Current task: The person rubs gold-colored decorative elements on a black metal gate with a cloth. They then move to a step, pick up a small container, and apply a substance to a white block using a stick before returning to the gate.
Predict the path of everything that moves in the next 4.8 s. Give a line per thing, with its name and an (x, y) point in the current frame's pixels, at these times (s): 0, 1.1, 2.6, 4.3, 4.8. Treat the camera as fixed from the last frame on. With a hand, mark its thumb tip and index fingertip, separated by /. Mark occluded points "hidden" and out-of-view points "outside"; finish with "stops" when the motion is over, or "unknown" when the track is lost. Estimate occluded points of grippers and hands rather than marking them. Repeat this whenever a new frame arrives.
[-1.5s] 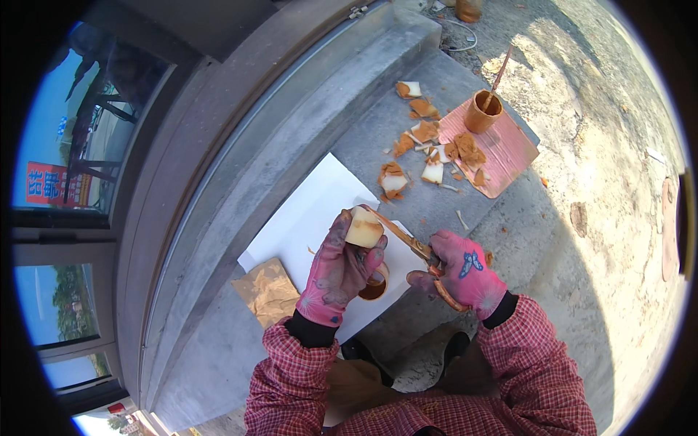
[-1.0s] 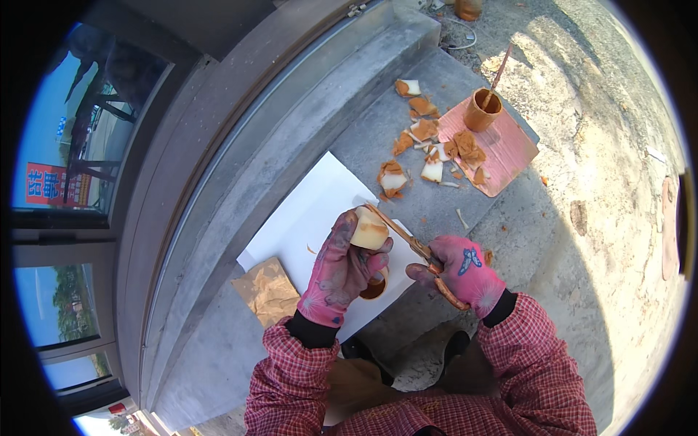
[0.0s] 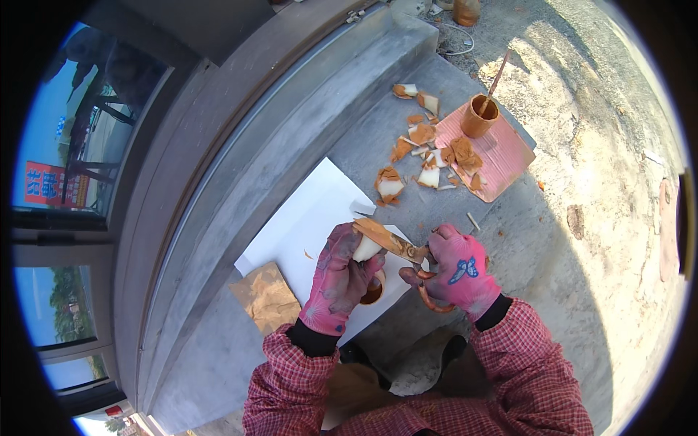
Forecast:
paint-stained white sponge block: (366, 246) (286, 238) hidden (320, 343) (320, 347)
orange-handled scissors: (410, 252) (403, 227) (356, 189) stops
brown cardboard sheet: (266, 296) (266, 296) (288, 288) (321, 294) (318, 302)
small cup of gold paint: (373, 289) (373, 289) (383, 265) (316, 306) (271, 327)
left hand: (351, 230)/(361, 224) (262, 211)/(276, 224) (280, 295)/(267, 288) (310, 321)/(316, 308) (309, 324)/(316, 306)
right hand: (406, 276)/(434, 258) (415, 246)/(429, 227) (400, 261)/(391, 230) (375, 278)/(350, 230) (354, 275)/(304, 250)

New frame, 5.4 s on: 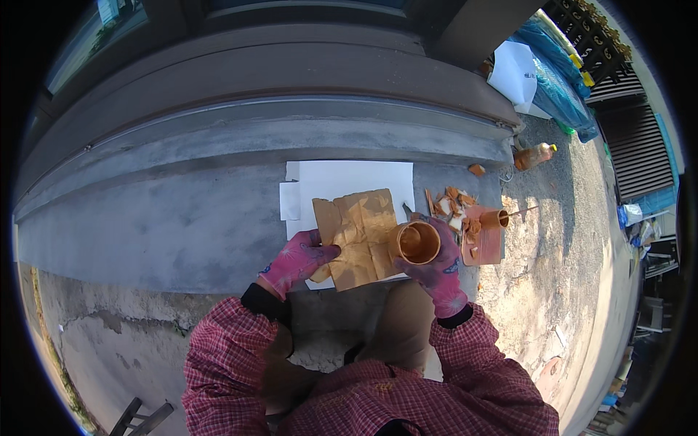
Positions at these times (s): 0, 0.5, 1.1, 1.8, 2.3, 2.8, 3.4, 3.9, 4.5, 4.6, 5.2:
paint-stained white sponge block: (320, 274) (312, 273) (327, 280) (335, 278) (331, 278) (327, 279) (315, 277) (307, 276) (284, 251) (284, 245) (256, 212)
brown cardboard sheet: (359, 239) (353, 236) (373, 245) (379, 244) (375, 244) (372, 244) (362, 243) (354, 242) (328, 207) (330, 201) (311, 148)
small cup of gold paint: (417, 243) (410, 247) (425, 245) (419, 238) (415, 236) (411, 236) (414, 230) (410, 228) (396, 236) stops
left hand: (338, 249)/(337, 243) (332, 250)/(332, 243) (347, 257)/(348, 246) (356, 255)/(355, 247) (354, 255)/(354, 246) (349, 256)/(350, 246) (336, 253)/(337, 245) (327, 254)/(330, 245) (302, 223)/(304, 217) (302, 215)/(303, 209) (277, 168)/(283, 165)
right hand: (400, 256)/(419, 221) (401, 259)/(424, 222) (417, 249)/(440, 221) (428, 241)/(430, 213) (428, 239)/(425, 214) (426, 239)/(423, 214) (425, 240)/(425, 208) (415, 243)/(425, 209) (382, 248)/(399, 224) (385, 252)/(405, 224) (446, 208)/(435, 195)

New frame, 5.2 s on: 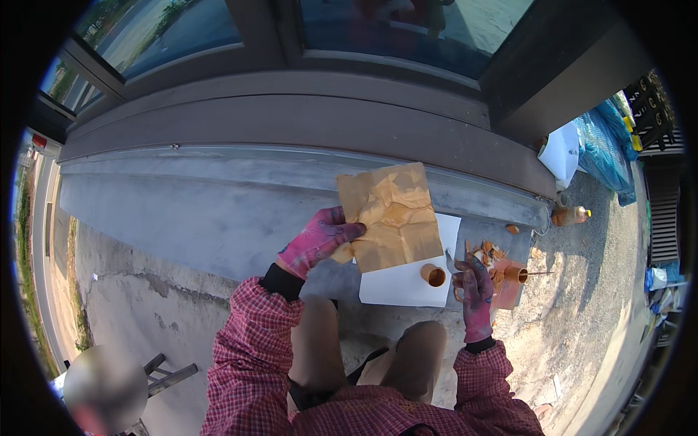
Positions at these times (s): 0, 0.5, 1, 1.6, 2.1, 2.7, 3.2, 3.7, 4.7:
paint-stained white sponge block: (342, 254) (345, 289) (251, 394) outside (90, 424) hidden hidden hidden hidden
brown cardboard sheet: (389, 216) (398, 216) (256, 245) hidden hidden hidden hidden hidden hidden
left hand: (364, 228)/(366, 221) (360, 250)/(365, 233) (201, 347)/(249, 326) unknown
right hand: (471, 273)/(468, 259) (475, 254)/(453, 259) (484, 250)/(446, 266) unknown

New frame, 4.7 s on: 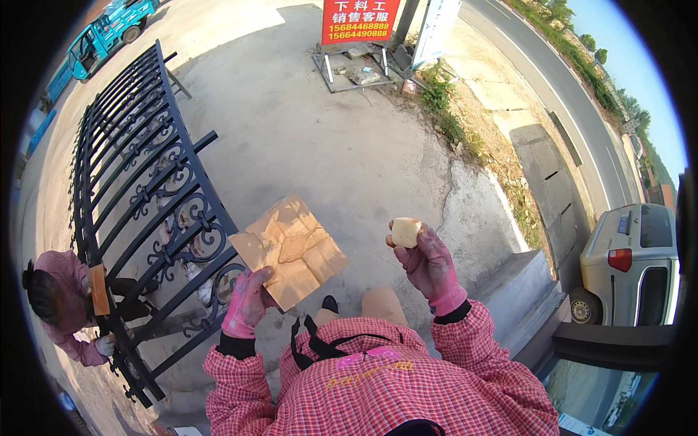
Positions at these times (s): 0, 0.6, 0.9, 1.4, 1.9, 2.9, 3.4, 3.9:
paint-stained white sponge block: (405, 232) (374, 130) (345, 118) (300, 110) (298, 89) (276, 119) (260, 136) (254, 150)
brown cardboard sheet: (289, 252) (292, 210) (274, 207) (251, 212) (264, 194) (280, 204) (275, 221) (275, 221)
left hand: (267, 269)/(275, 259) (282, 232)/(278, 225) (266, 228)/(263, 222) (249, 234)/(245, 231) (271, 214)/(265, 217) (306, 211)/(283, 221) (300, 233)/(283, 237) (299, 237)/(274, 238)
right hand: (425, 230)/(411, 218) (387, 123)/(370, 124) (351, 127)/(340, 109) (308, 108)/(290, 98) (301, 87)/(287, 87) (283, 116)/(260, 122) (276, 135)/(246, 138) (266, 149)/(243, 149)

